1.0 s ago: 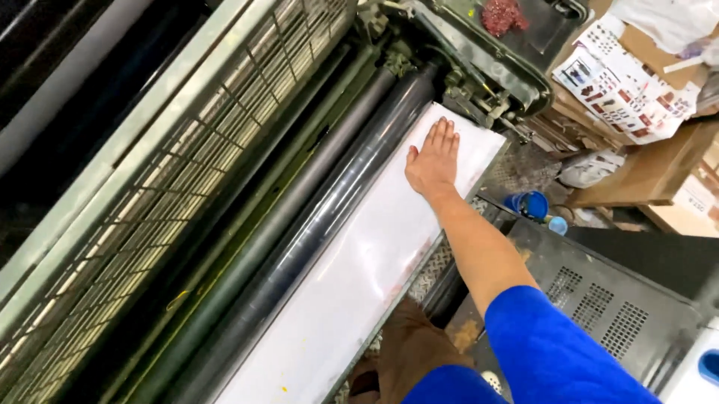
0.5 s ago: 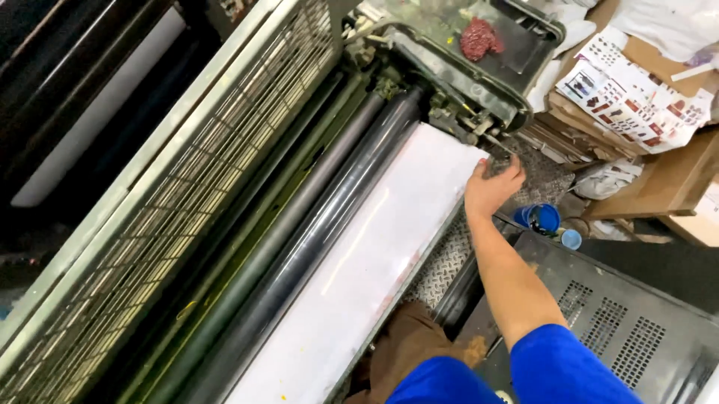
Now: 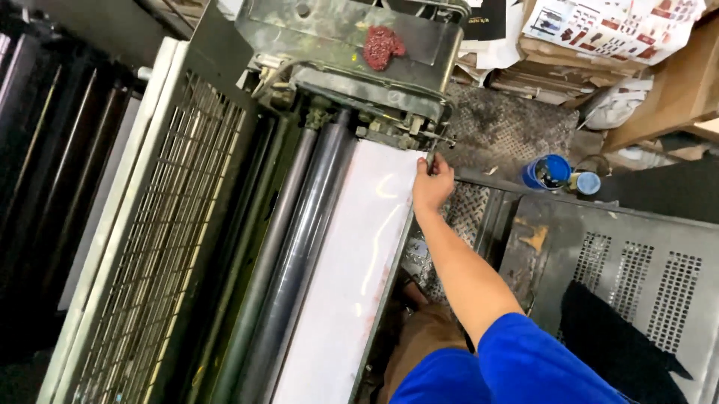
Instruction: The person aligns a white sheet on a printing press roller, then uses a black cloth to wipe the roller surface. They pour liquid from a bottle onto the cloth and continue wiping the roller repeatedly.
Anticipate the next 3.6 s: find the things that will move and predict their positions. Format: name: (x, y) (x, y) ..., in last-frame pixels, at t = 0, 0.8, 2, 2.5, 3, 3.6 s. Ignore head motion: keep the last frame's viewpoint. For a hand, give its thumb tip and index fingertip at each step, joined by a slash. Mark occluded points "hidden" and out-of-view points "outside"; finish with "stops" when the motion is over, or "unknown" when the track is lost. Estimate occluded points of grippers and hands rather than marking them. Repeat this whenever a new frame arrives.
long white glossy sheet: (351, 275) (346, 278) (342, 273) (354, 223) (354, 221) (293, 353)
left hand: (295, 398)/(278, 383) (397, 330)/(380, 298) (399, 275)/(384, 247) (402, 262)/(386, 237) (374, 290)/(356, 276) outside
right hand: (419, 161)/(435, 155) (419, 151)/(437, 154) (402, 196)/(414, 158) (381, 232)/(376, 198) (385, 221)/(379, 187) (362, 337)/(333, 344)

